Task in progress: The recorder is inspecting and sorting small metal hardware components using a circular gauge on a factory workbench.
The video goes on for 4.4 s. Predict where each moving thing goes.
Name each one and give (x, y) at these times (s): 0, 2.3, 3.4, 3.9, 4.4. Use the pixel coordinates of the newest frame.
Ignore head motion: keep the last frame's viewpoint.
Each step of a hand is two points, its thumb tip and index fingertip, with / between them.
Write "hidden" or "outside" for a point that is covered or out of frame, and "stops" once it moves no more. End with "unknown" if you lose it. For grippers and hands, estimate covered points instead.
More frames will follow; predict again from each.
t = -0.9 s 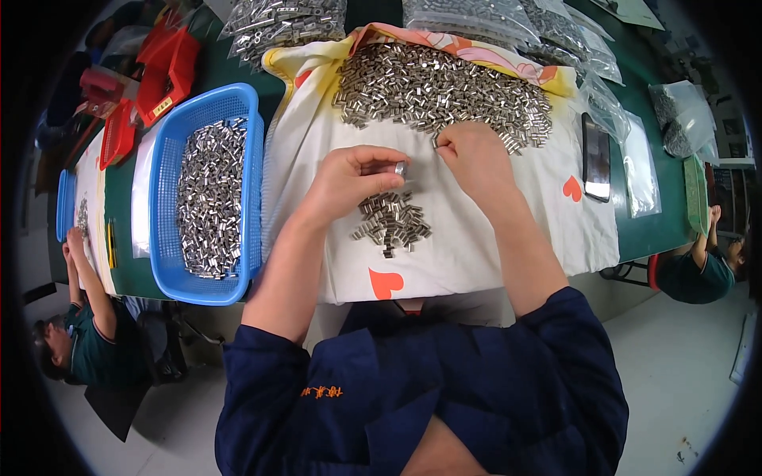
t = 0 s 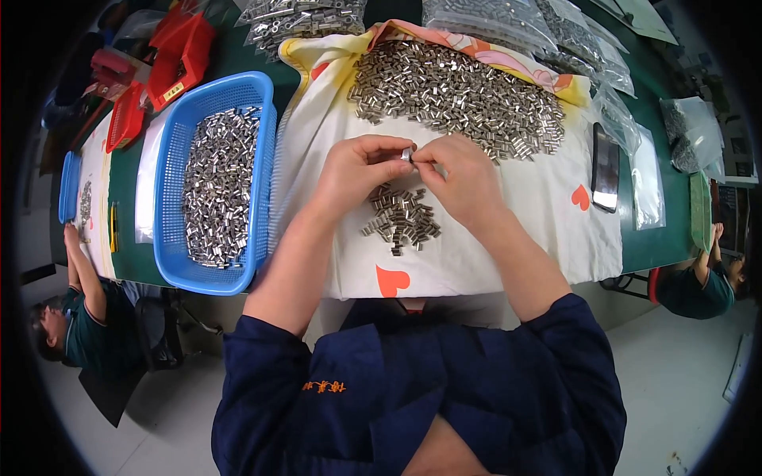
round metal ring gauge: (407, 156) (410, 159) (421, 182) (408, 156) (409, 167)
left hand: (404, 167)/(408, 145) (406, 166)/(412, 146) (414, 194)/(423, 177) (404, 162)/(408, 143) (407, 173)/(412, 155)
right hand: (424, 164)/(425, 161) (431, 153)/(426, 146) (442, 142)/(445, 139) (425, 165)/(423, 158) (426, 165)/(425, 157)

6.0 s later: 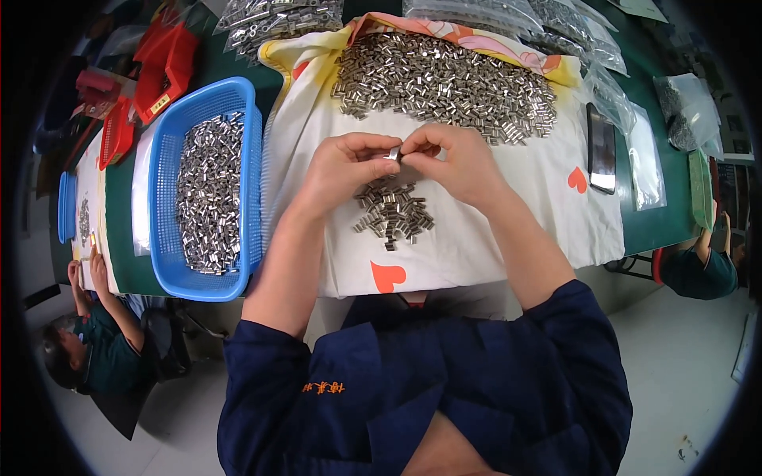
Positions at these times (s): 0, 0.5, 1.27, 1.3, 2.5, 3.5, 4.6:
round metal ring gauge: (394, 155) (396, 156) (392, 150) (393, 151) (394, 149) (403, 173) (386, 145)
left hand: (391, 162)/(394, 142) (397, 169)/(402, 148) (390, 160)/(392, 139) (390, 162)/(393, 140) (390, 158)/(393, 137) (397, 183)/(405, 161) (385, 155)/(389, 134)
right hand: (413, 159)/(410, 150) (424, 136)/(420, 126) (412, 158)/(408, 147) (412, 159)/(408, 148) (413, 154)/(409, 147) (466, 151)/(464, 146) (405, 151)/(405, 146)

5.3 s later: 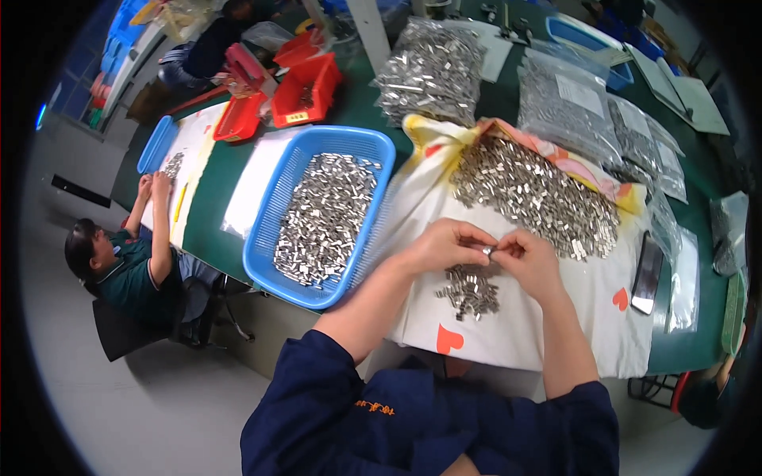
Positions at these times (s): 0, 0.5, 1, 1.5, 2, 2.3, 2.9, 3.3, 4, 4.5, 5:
round metal ring gauge: (488, 252) (480, 251) (443, 220) (428, 234) (432, 235) (438, 228) (443, 243) stops
handful of small metal sleeves: hidden hidden hidden (456, 283) (456, 288) (457, 297) (454, 271) (477, 262) hidden hidden hidden
left hand: (483, 260)/(490, 243) (471, 258)/(483, 242) (430, 212)/(445, 204) (414, 228)/(423, 221) (426, 230)/(430, 218) (440, 237)/(441, 223) (437, 251)/(439, 237) (429, 261)/(432, 248) (436, 260)/(437, 253) (428, 257)/(430, 249) (451, 373)/(459, 370)
right hand: (497, 253)/(499, 247) (503, 236)/(502, 232) (490, 240)/(486, 233) (451, 300)/(450, 270) (449, 302)/(454, 287) (449, 296)/(460, 290) (450, 273)/(463, 273) (459, 230)/(463, 248) (306, 197)/(325, 200) (470, 221)/(462, 213) (487, 303)/(489, 286)

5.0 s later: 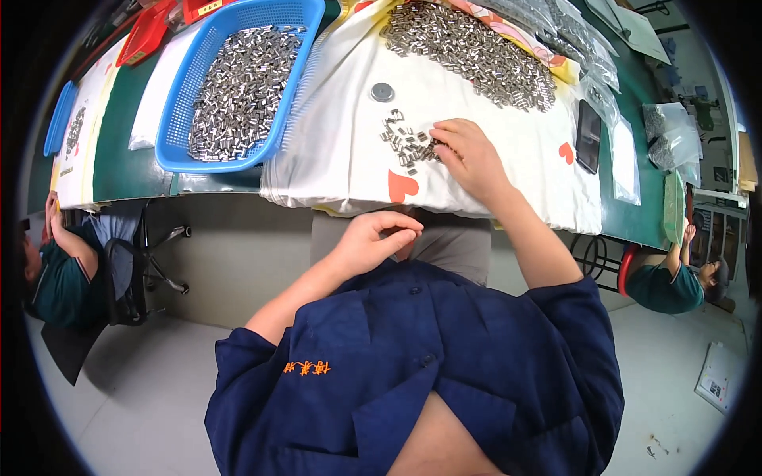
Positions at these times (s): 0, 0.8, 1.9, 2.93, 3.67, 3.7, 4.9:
handful of small metal sleeves: (429, 149) hidden (416, 235) hidden hidden hidden hidden
handful of small metal sleeves: (399, 134) (399, 134) (399, 134) (387, 136) (414, 150) (412, 151) hidden
left hand: (412, 232)/(419, 229) (433, 192)/(455, 202) (422, 200)/(432, 215) (324, 155)/(339, 132) (410, 208)/(422, 211) (410, 207)/(422, 210) (414, 192)/(439, 203)
right hand: (437, 151)/(436, 134) (440, 172)/(441, 163) (473, 183)/(472, 175) (378, 137)/(379, 119) (423, 150)/(423, 132) (416, 152)/(416, 133) (410, 233)/(406, 218)

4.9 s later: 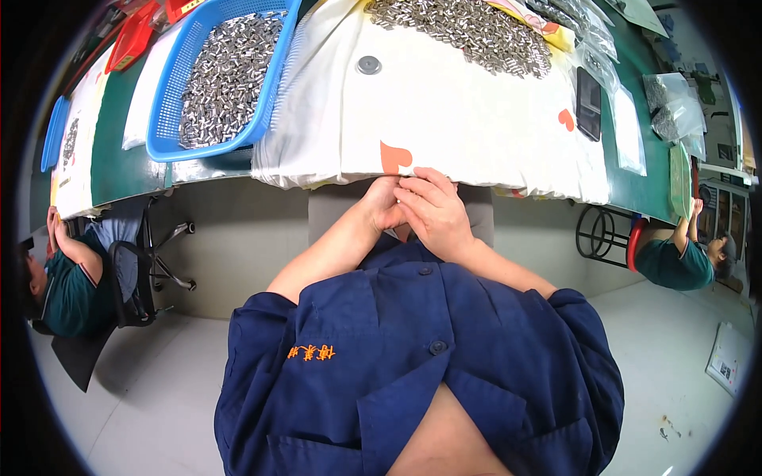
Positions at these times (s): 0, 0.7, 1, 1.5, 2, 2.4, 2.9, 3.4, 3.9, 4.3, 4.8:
round metal ring gauge: (369, 64) (369, 64) (369, 64) (369, 64) (369, 64) (369, 64) (369, 64) (379, 68) (395, 62) (424, 55) (418, 59)
handful of small metal sleeves: hidden (409, 207) (256, 47) hidden hidden hidden hidden hidden hidden hidden hidden
left hand: (411, 165)/(438, 174) (411, 177)/(421, 188) (251, 15)/(271, 20) (211, 27)/(210, 38) (245, 2)/outside (342, 83)/(352, 64) (358, 109)/(363, 94) (375, 74)/(383, 59) (388, 72)/(396, 51) (414, 54)/(426, 44) (409, 57)/(424, 49)
right hand: (408, 205)/(403, 189) (481, 180)/(478, 174) (499, 172)/(494, 165) (520, 150)/(517, 141) (501, 150)/(499, 142) (503, 151)/(499, 144) (508, 138)/(505, 132) (510, 145)/(509, 141) (506, 147)/(506, 144) (507, 117)/(507, 110) (484, 70)/(485, 70)

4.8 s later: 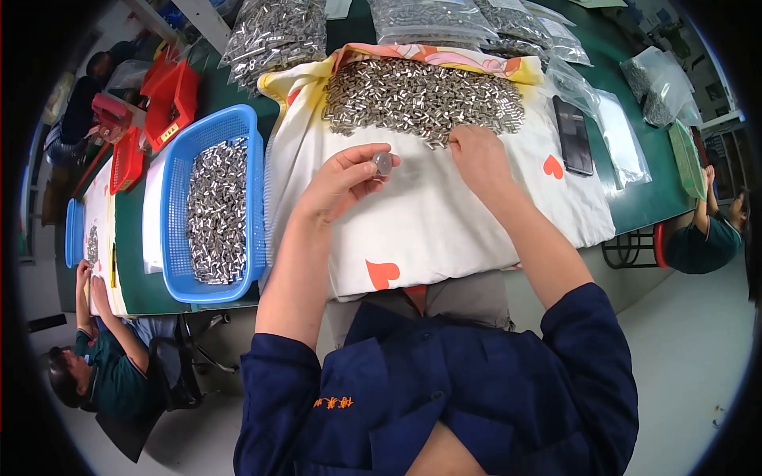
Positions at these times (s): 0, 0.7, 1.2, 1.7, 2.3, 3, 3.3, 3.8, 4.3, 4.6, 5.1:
round metal ring gauge: (382, 163) (377, 152) (384, 157) (389, 170) (391, 178) (385, 167) (384, 166) (392, 179) (389, 173) stops
small metal sleeve: hidden (385, 146) (388, 156) (393, 169) (383, 205) (370, 251) stops
small metal sleeve: hidden hidden hidden hidden hidden (391, 165) (389, 166) (405, 183) (422, 201) stops
left hand: (373, 165)/(387, 147) (369, 157)/(376, 137) (379, 164)/(385, 143) (382, 173)/(392, 158) (384, 183)/(395, 165) (379, 171)/(385, 151) (382, 173)/(386, 153) (389, 190)/(398, 167) (382, 179)/(390, 159) (380, 171)/(386, 151) (385, 177)/(390, 159)
right hand: (455, 143)/(457, 142) (392, 148)/(386, 142) (397, 155)/(396, 150) (403, 166)/(400, 160) (434, 145)/(435, 142) (401, 163)/(396, 159) (400, 165)/(398, 160) (433, 137)/(430, 135) (423, 139)/(422, 136) (401, 164)/(396, 159) (401, 167)/(400, 163)

